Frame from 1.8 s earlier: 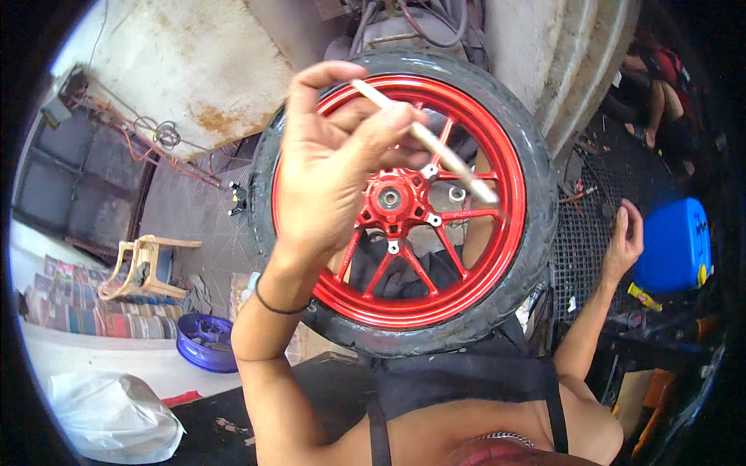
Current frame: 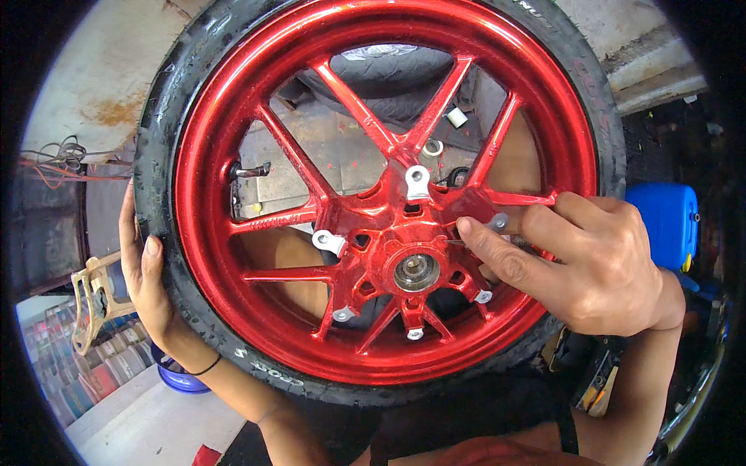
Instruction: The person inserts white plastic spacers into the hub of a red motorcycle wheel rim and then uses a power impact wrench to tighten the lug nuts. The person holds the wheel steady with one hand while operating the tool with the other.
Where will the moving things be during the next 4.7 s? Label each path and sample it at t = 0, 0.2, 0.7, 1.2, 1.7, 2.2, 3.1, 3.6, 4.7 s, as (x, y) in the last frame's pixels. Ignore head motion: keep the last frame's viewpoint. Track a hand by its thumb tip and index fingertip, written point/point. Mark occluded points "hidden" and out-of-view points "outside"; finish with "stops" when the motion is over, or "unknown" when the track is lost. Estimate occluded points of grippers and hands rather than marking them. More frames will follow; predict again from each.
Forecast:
red motorcycle wheel with tire: (402, 227) (402, 228) (406, 227) (406, 219) hidden hidden (418, 220) (414, 218) (396, 222)
left hand: (151, 237)/(135, 190) (154, 237)/(133, 187) (158, 233)/(139, 180) (156, 228)/(142, 175) unknown
right hand: (524, 267)/(481, 227) (525, 268)/(479, 231) (531, 273)/(477, 228) (528, 266)/(483, 224) (538, 255)/(492, 215) (511, 273)/(475, 228) (514, 269)/(483, 225) (507, 272)/(477, 227) (498, 286)/(480, 244)

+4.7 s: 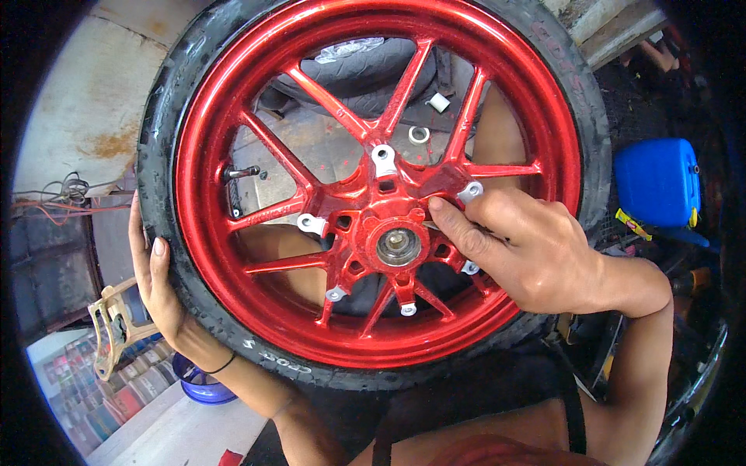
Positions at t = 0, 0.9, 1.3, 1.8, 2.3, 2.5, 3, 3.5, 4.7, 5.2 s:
white-handled craft knife: (459, 207) (463, 218) (438, 230) (448, 234) (452, 233) (447, 231) (461, 234) (461, 226) (447, 230) (463, 226)
right hand: (479, 250)/(449, 208) (480, 253)/(447, 208) (477, 254)/(448, 210) (473, 257)/(455, 215) (473, 253)/(462, 230) (482, 251)/(452, 212) (486, 257)/(468, 230) (486, 239)/(455, 212) (484, 254)/(446, 220) (470, 246)/(457, 215)

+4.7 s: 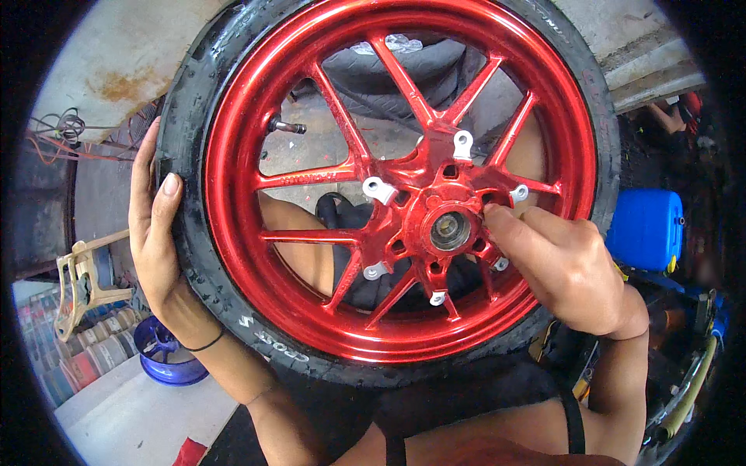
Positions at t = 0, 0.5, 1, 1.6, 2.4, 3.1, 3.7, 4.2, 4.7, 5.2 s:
red motorcycle wheel with tire: (422, 202) (423, 200) (409, 205) (408, 204) (408, 204) (404, 204) (398, 203) (402, 204) (407, 203) (446, 183)
white-handled craft knife: (490, 226) (501, 225) (493, 231) (494, 232) (497, 220) (493, 220) (486, 228) (491, 219) (504, 212) (497, 269)
right hand: (516, 254)/(493, 215) (501, 245)/(501, 213) (511, 258)/(506, 234) (513, 258)/(511, 231) (521, 249)/(524, 234) (507, 247)/(514, 238) (495, 253)/(511, 244) (497, 244)/(515, 233) (515, 237)/(528, 208) (512, 281)/(523, 246)

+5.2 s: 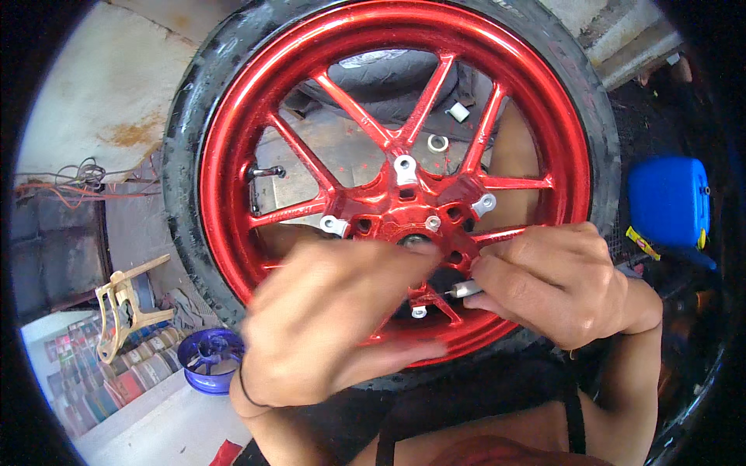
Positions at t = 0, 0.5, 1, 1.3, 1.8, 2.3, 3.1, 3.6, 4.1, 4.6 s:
white-handled craft knife: (469, 288) (483, 228) (478, 229) (478, 228) (475, 216) (470, 210) (452, 209) (478, 197) (487, 202) (641, 50)
left hand: (416, 333)/(397, 274) (124, 210)/(127, 188) (149, 194)/(155, 178) (152, 187)/(160, 163) (154, 186)/(162, 161) (154, 187)/(163, 162) (155, 185)/(163, 159) (157, 200)/(149, 176) (365, 246)/(357, 216) (191, 321)/(183, 312)
right hand: (489, 297)/(492, 264) (510, 259)/(505, 224) (505, 254)/(495, 241) (497, 250)/(493, 243) (509, 237)/(498, 218) (508, 232)/(483, 206) (499, 216)/(474, 203) (519, 206)/(488, 183) (521, 211)/(482, 177) (642, 60)/(622, 32)

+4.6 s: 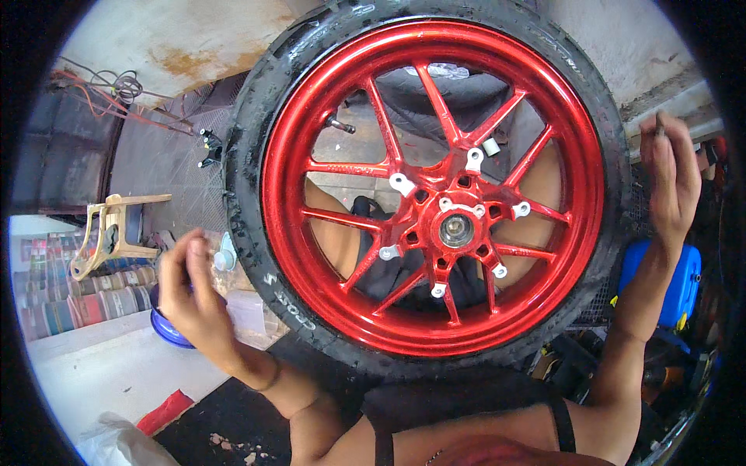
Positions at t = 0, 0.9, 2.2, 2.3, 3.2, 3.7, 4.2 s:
red motorcycle wheel with tire: (443, 207) (440, 205) (476, 205) (478, 205) (475, 199) (465, 206) (466, 205)
white-handled craft knife: (660, 130) (590, 33) (573, 256) (572, 254) (530, 231) (521, 233) (518, 221)
left hand: (203, 246)/(198, 235) (426, 279)/(386, 226) (454, 217)/(418, 146) (452, 219)/(414, 147) (239, 92)/(242, 65) (247, 97)/(257, 75) (245, 100)/(255, 78)
right hand: (659, 138)/(649, 114) (595, 38)/(581, 35) (581, 272)/(580, 245) (577, 268)/(574, 242) (539, 256)/(532, 221) (531, 257)/(524, 220) (538, 245)/(529, 211)

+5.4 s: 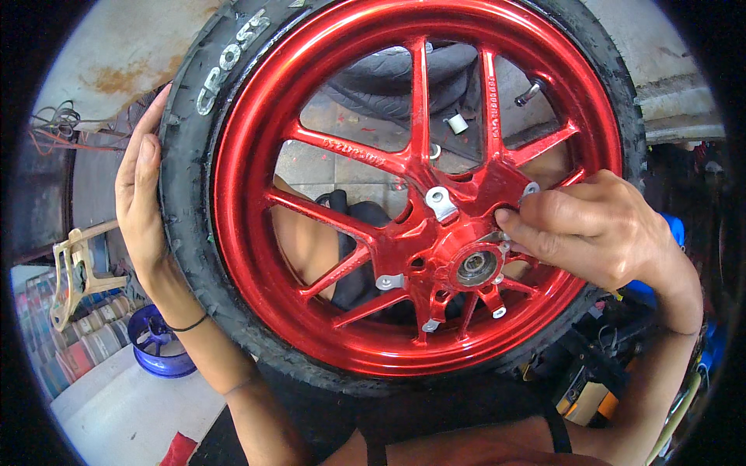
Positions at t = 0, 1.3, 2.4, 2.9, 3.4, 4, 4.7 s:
red motorcycle wheel with tire: (441, 221) (467, 238) (434, 221) (442, 216) hidden hidden hidden
white-handled craft knife: (507, 236) (683, 174) hidden hidden (523, 241) (515, 241) (506, 242)
left hand: (148, 136)/(167, 94) (370, 253)/(384, 237) (113, 110)/(159, 53) (173, 72)/(214, 33) unknown
right hand: (540, 252)/(515, 221) (686, 193)/(681, 162) (595, 265)/(588, 248) (618, 277)/(614, 249) (541, 260)/(527, 230) (540, 263)/(519, 227) (532, 263)/(513, 226)

